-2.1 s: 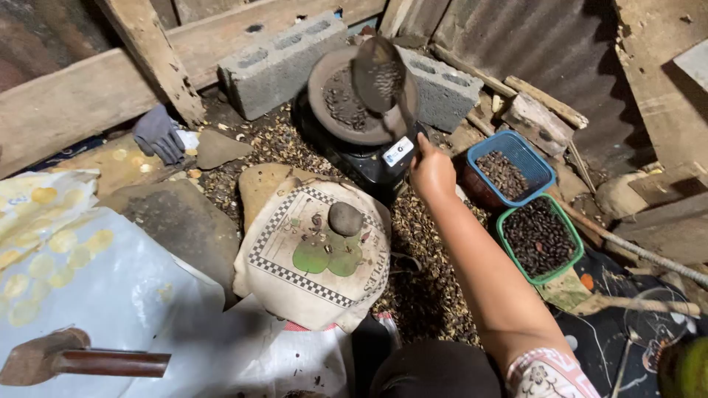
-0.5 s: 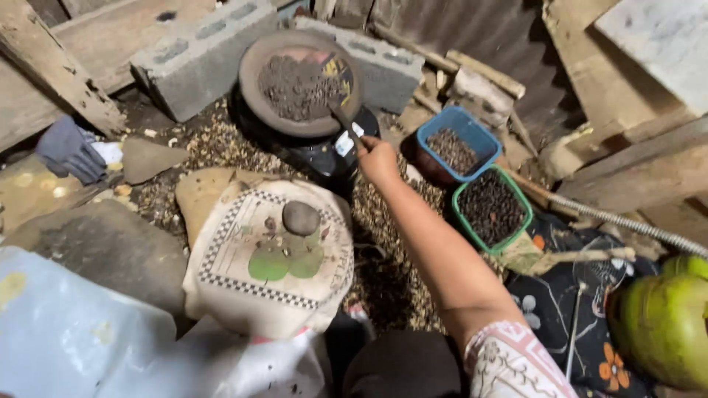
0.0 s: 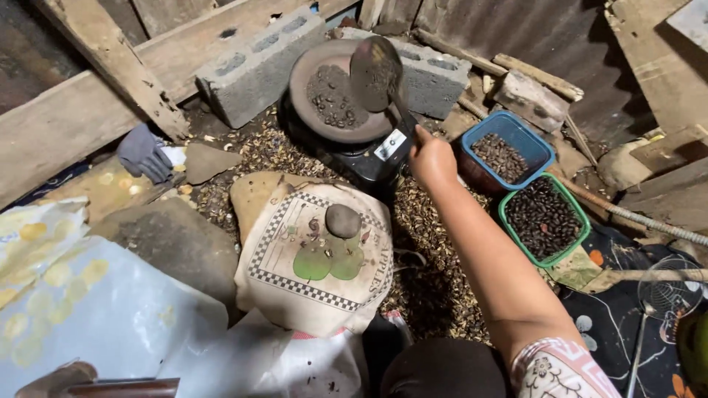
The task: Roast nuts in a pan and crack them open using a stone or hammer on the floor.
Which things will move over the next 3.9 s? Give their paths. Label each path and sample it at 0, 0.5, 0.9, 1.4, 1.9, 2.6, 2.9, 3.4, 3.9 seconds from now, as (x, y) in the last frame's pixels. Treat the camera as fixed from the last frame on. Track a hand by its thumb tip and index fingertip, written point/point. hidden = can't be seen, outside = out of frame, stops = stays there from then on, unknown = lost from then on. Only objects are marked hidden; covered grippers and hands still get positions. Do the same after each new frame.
slotted metal ladle with wooden handle: (386, 91) (393, 90) (407, 87) (364, 113) (374, 105) (368, 107) (372, 107) (410, 104) (381, 120)
right hand: (416, 147)/(417, 128) (420, 144)/(419, 134) (436, 149)/(437, 126) (405, 154)/(399, 150) (412, 141)/(406, 136) (405, 147)/(398, 140) (414, 149)/(407, 142) (449, 145)/(448, 137) (428, 147)/(421, 143)

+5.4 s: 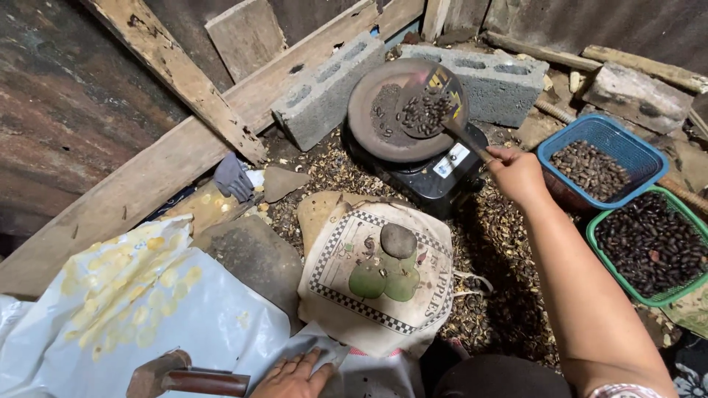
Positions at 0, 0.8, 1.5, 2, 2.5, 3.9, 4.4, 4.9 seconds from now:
slotted metal ladle with wooden handle: (444, 122) (411, 140) (402, 136) (407, 131) (408, 131) (377, 152) stops
round grey stone: (398, 240) (398, 240) (398, 240) (398, 240) (398, 240) (379, 248) (398, 270) (371, 267)
left hand: (320, 386)/(329, 364) (319, 378)/(327, 360) (330, 344)/(338, 315) (374, 286)/(375, 263) (399, 307)/(402, 298) (342, 253)/(352, 251) (348, 284)/(344, 271) (347, 286)/(342, 272)
right hand: (488, 159)/(487, 152) (458, 168)/(450, 164) (447, 168)/(440, 162) (455, 169)/(446, 163) (469, 163)/(463, 156) (367, 248)/(368, 231) (386, 281)/(386, 257) (361, 282)/(360, 257)

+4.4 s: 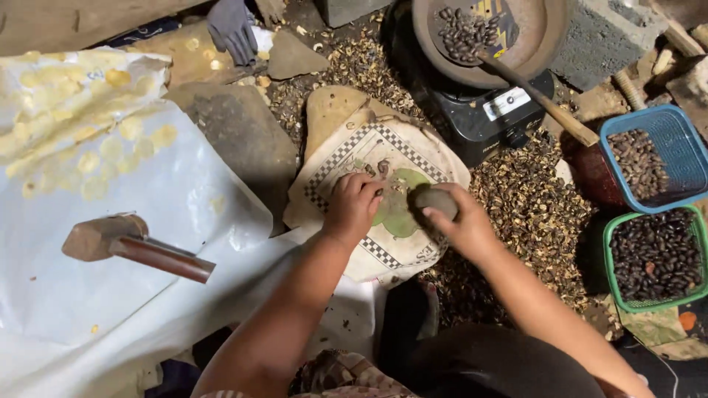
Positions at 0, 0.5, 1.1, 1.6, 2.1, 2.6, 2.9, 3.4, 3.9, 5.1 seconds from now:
round grey stone: (436, 203) (414, 191) (393, 198) (402, 185) (385, 196) (396, 192) (393, 183) (395, 181) (394, 180) (366, 184)
handful of roasted nuts: (371, 188) (374, 189) (370, 189) (369, 188) (360, 191) (363, 199) (357, 191) (358, 193) (354, 190) (341, 191)
left hand: (380, 198)/(382, 184) (379, 200)/(381, 184) (375, 203)/(377, 185) (371, 194)/(370, 185) (362, 200)/(364, 183) (367, 201)/(364, 191) (359, 201)/(359, 182) (363, 200)/(360, 188) (353, 195)/(351, 182) (342, 194)/(340, 177)
right hand: (425, 210)/(432, 186) (401, 202)/(409, 176) (390, 209)/(396, 181) (394, 189)/(403, 171) (384, 205)/(386, 179) (384, 198)/(389, 174) (382, 195)/(388, 170) (381, 193)/(387, 168) (383, 186)/(390, 163) (362, 193)/(363, 166)

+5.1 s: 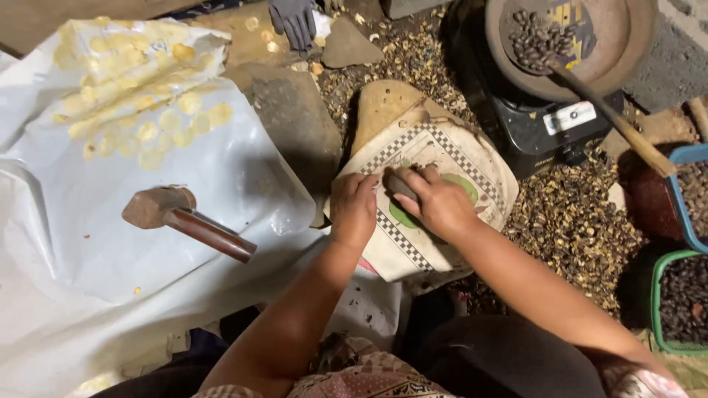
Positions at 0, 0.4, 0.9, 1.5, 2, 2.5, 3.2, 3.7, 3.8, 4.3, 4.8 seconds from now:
round grey stone: (399, 185) (394, 184) (400, 178) (435, 179) (461, 171) stops
handful of roasted nuts: (373, 188) (372, 185) (425, 197) (425, 197) (425, 197) (425, 197) (425, 197) (425, 197) (425, 197) (429, 228) (401, 204)
left hand: (378, 192)/(377, 175) (377, 190)/(377, 169) (389, 208)/(376, 171) (394, 243)/(400, 220) (409, 323)/(422, 319) (430, 318)/(434, 312) (457, 266)/(463, 274) (415, 197)/(423, 191) (413, 194)/(420, 190) (444, 215)/(452, 223) (417, 180)/(427, 188)
right hand: (399, 194)/(403, 166) (393, 194)/(397, 170) (395, 185)/(401, 159) (444, 220)/(437, 186) (517, 290)/(519, 277) (528, 272)/(528, 266) (482, 219)/(484, 213) (470, 211)/(470, 204) (478, 205)/(475, 201) (486, 231)/(477, 224) (492, 225)/(483, 210)

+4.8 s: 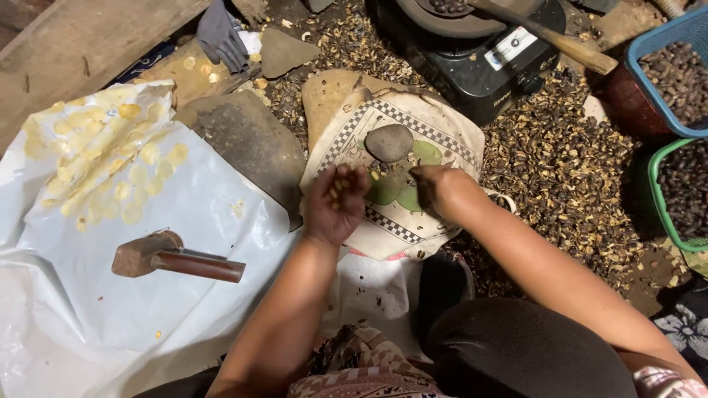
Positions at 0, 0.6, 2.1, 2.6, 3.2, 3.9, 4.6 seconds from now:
hammer with brown handle: (166, 259) (166, 259) (230, 214) (200, 179) (175, 172) (138, 164) (102, 166)
handful of roasted nuts: (340, 190) (322, 192) hidden hidden hidden hidden hidden
left hand: (332, 165)/(340, 171) (316, 174)/(324, 174) (156, 223)/(153, 216) (141, 222)/(129, 211) (124, 248)/(111, 245) (125, 235)/(117, 235) (120, 246)/(110, 246)
right hand: (424, 186)/(413, 174) (377, 187)/(377, 182) (200, 245)/(212, 226) (169, 213)/(182, 191) (137, 212)/(154, 189) (97, 221)/(118, 207) (50, 235)/(71, 213)

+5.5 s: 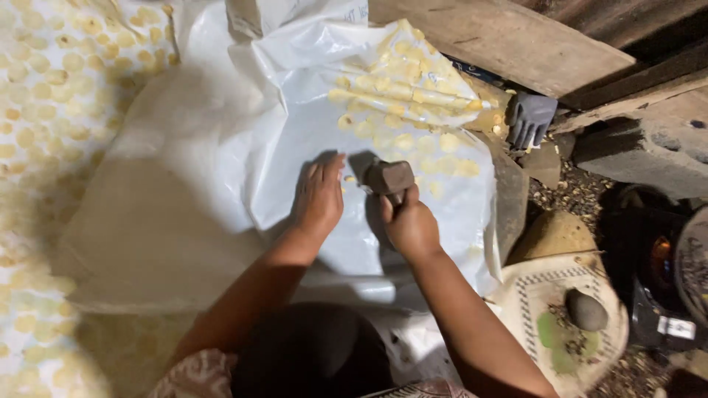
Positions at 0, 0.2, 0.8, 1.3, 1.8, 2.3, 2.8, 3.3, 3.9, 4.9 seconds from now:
hammer with brown handle: (392, 185) (395, 175) (397, 179) (435, 146) (438, 135) (382, 152) (374, 170) (364, 171) (420, 229) (408, 228)
left hand: (345, 183)/(347, 160) (354, 196)/(348, 172) (344, 183)/(344, 176) (349, 174)/(349, 166) (346, 163)/(340, 129) (333, 186)/(340, 176) (322, 180)/(316, 152) (320, 176)/(316, 151) (350, 167)/(335, 123) (365, 249)/(386, 245)
right hand: (390, 201)/(411, 190) (391, 191)/(413, 186) (385, 196)/(407, 191) (404, 167)/(406, 171) (401, 164)/(413, 158) (370, 164)/(387, 168) (365, 186)/(387, 183) (356, 186)/(378, 184) (421, 259)/(441, 260) outside

